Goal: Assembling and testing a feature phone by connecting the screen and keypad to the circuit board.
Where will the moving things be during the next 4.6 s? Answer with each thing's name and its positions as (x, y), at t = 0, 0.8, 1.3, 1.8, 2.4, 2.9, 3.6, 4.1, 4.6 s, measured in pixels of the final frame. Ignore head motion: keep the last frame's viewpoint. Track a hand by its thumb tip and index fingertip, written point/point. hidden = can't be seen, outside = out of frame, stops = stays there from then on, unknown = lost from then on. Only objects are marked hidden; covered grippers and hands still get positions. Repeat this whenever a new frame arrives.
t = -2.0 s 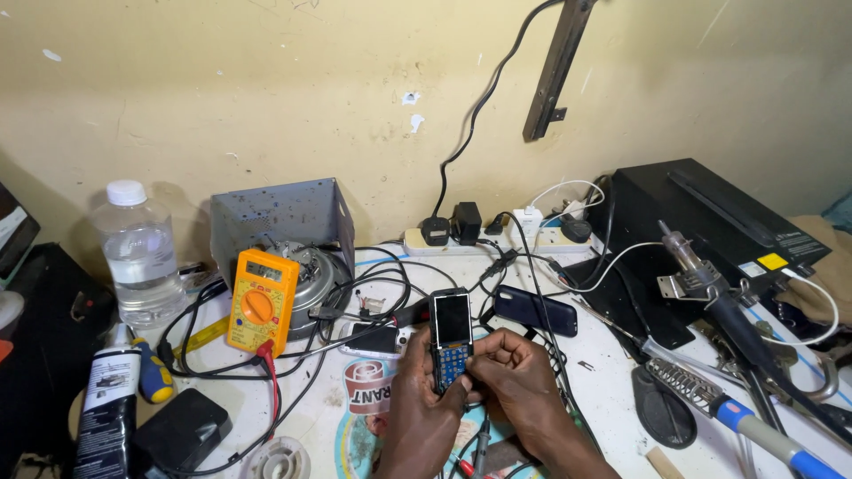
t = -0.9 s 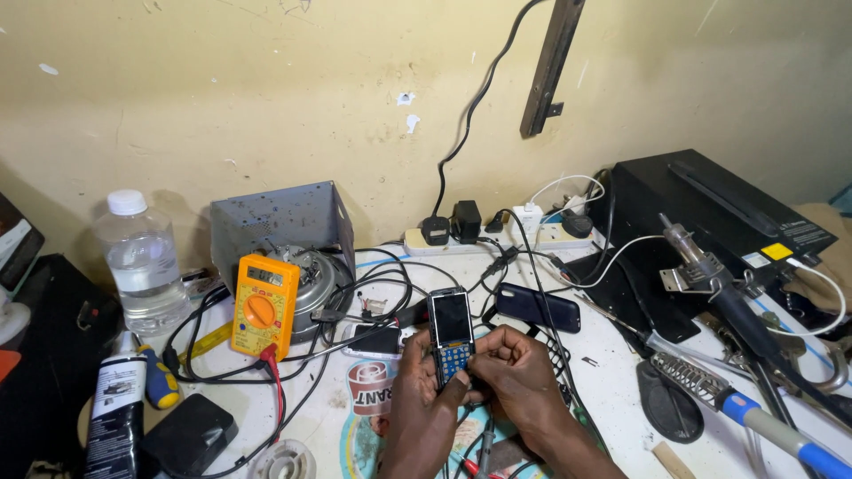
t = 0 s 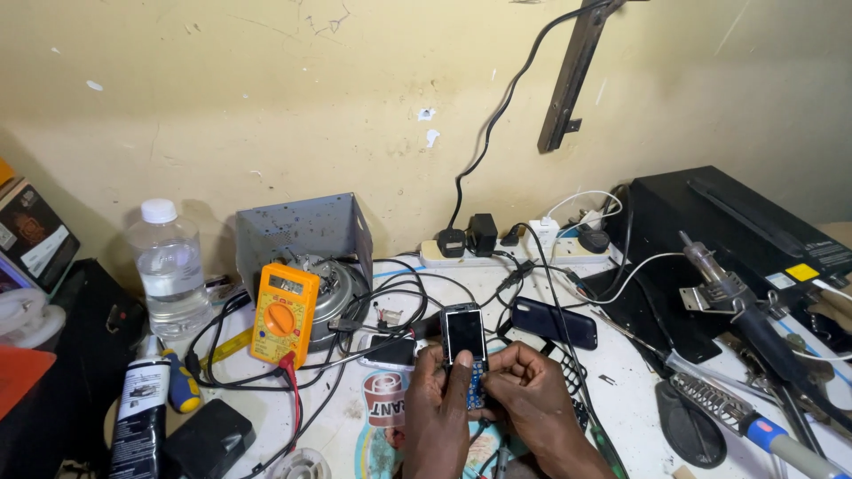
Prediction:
feature phone circuit board with screen and blue keypad: (465, 354) (473, 348) (484, 347) (486, 349) (488, 354) (488, 356) (479, 356) (467, 353) (471, 352)
left hand: (466, 354)/(462, 349) (487, 390)/(474, 352) (499, 400)/(475, 347) (496, 401)/(482, 348) (495, 394)/(486, 350) (495, 397)/(483, 351) (490, 376)/(480, 358) (481, 369)/(465, 347) (482, 372)/(453, 344)
right hand: (487, 373)/(488, 372) (493, 368)/(496, 369) (501, 366)/(507, 366) (502, 366)/(508, 364) (501, 369)/(509, 369) (503, 373)/(508, 371) (498, 372)/(500, 368) (504, 367)/(501, 365) (501, 372)/(509, 379)

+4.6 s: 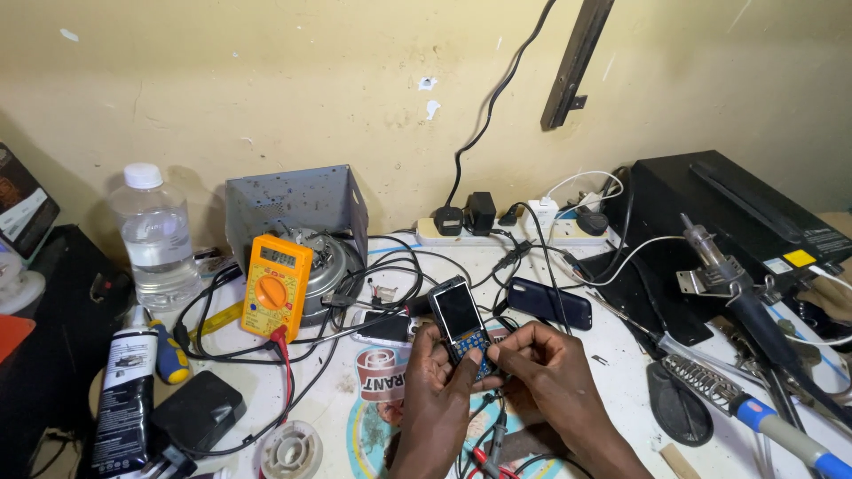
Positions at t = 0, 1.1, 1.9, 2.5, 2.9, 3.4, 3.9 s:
left hand: (473, 348)/(444, 321) (487, 357)/(473, 334) (468, 353)/(440, 316) (462, 353)/(453, 326) (461, 352)/(418, 322) (460, 351)/(413, 325) (463, 353)/(457, 323)
right hand: (492, 349)/(500, 356) (500, 362)/(508, 369) (485, 357)/(493, 371) (483, 361)/(486, 369) (483, 370)/(483, 365) (483, 362)/(474, 357) (489, 361)/(484, 354)

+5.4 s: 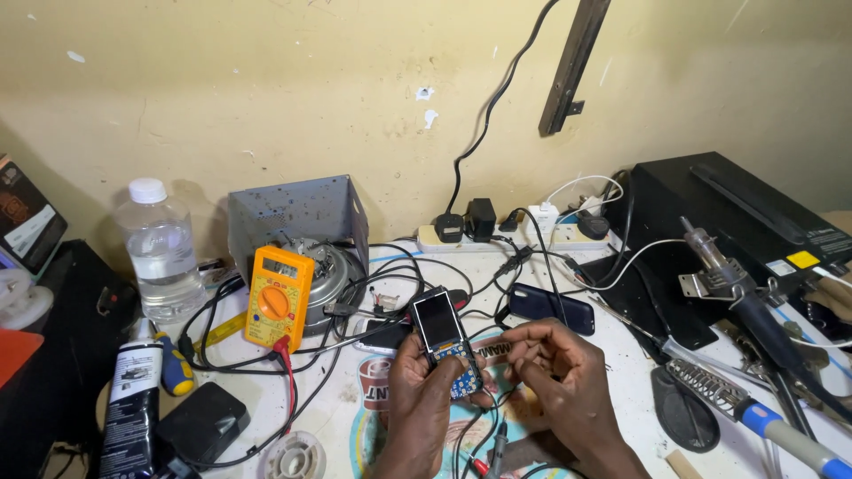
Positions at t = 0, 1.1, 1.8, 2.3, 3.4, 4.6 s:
feature phone circuit board with screen and blue keypad: (445, 342) (475, 349) stops
left hand: (460, 357)/(449, 324) (490, 381)/(481, 337) (497, 376)/(486, 339) (489, 379)/(482, 333) (485, 376)/(479, 342) (488, 374)/(480, 340)
right hand: (517, 358)/(504, 341) (488, 358)/(480, 321) (485, 361)/(482, 310) (481, 359)/(482, 307) (490, 353)/(474, 321) (484, 361)/(485, 314)

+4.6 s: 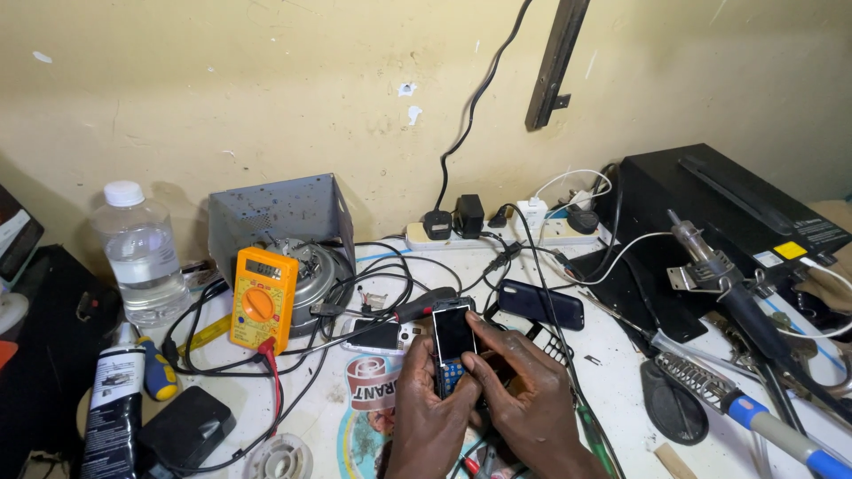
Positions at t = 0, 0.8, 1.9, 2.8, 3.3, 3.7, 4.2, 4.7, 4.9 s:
feature phone circuit board with screen and blue keypad: (455, 347) (458, 351) (456, 349) (436, 343) (440, 343) stops
left hand: (476, 374)/(468, 340) (481, 373)/(467, 341) (478, 375)/(461, 335) (452, 361)/(438, 329) (455, 369)/(448, 334) (455, 368)/(444, 331) (457, 374)/(443, 332) (459, 373)/(451, 332) (458, 362)/(453, 332)
right hand: (471, 361)/(472, 313) (471, 365)/(478, 308) (471, 359)/(469, 323) (465, 368)/(461, 364) (472, 365)/(465, 362) (475, 364)/(467, 357) stops

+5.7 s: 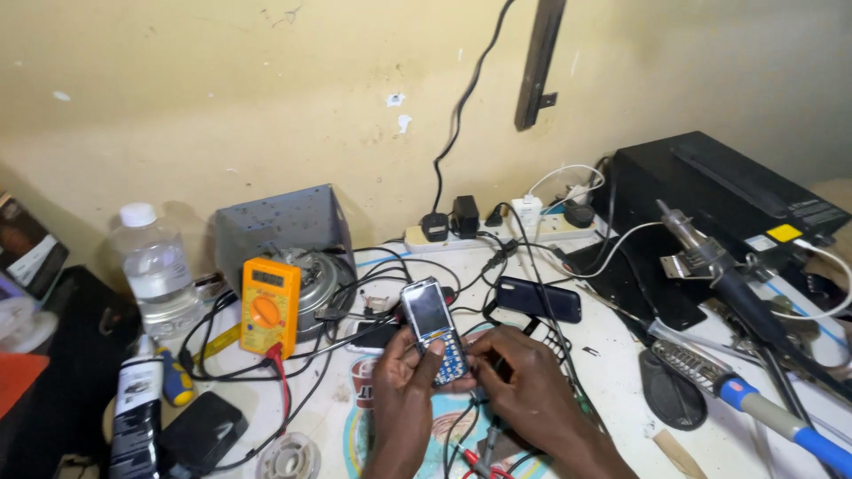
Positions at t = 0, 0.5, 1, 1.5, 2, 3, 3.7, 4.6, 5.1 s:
small U-shaped wire: (590, 351) (590, 351) hidden hidden hidden (475, 350) (473, 352) (468, 349) (467, 349)
left hand: (442, 339)/(444, 327) (432, 341)/(430, 330) (434, 336)/(419, 321) (441, 342)/(420, 319) (444, 347)/(442, 331) (455, 364)/(444, 327) (458, 367)/(445, 334) (460, 361)/(440, 331) (459, 359)/(410, 322)
right hand: (475, 361)/(470, 357) (479, 366)/(466, 352) (612, 363)/(580, 353) (596, 360)/(579, 347) (578, 362)/(578, 355) (480, 353)/(477, 342) (477, 355)/(484, 348) (471, 353)/(480, 351) (471, 353)/(479, 350)

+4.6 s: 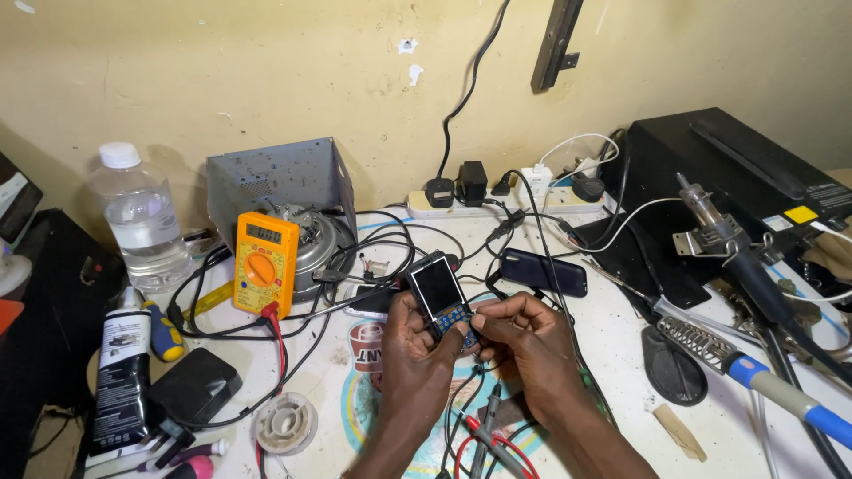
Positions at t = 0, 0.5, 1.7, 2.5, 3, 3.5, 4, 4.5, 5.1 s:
left hand: (463, 325)/(443, 295) (462, 324)/(411, 286) (462, 324)/(406, 287) (463, 327)/(392, 294) (466, 326)/(402, 291) (469, 326)/(430, 285) (467, 328)/(431, 284) (466, 331)/(415, 285) (467, 330)/(428, 284)

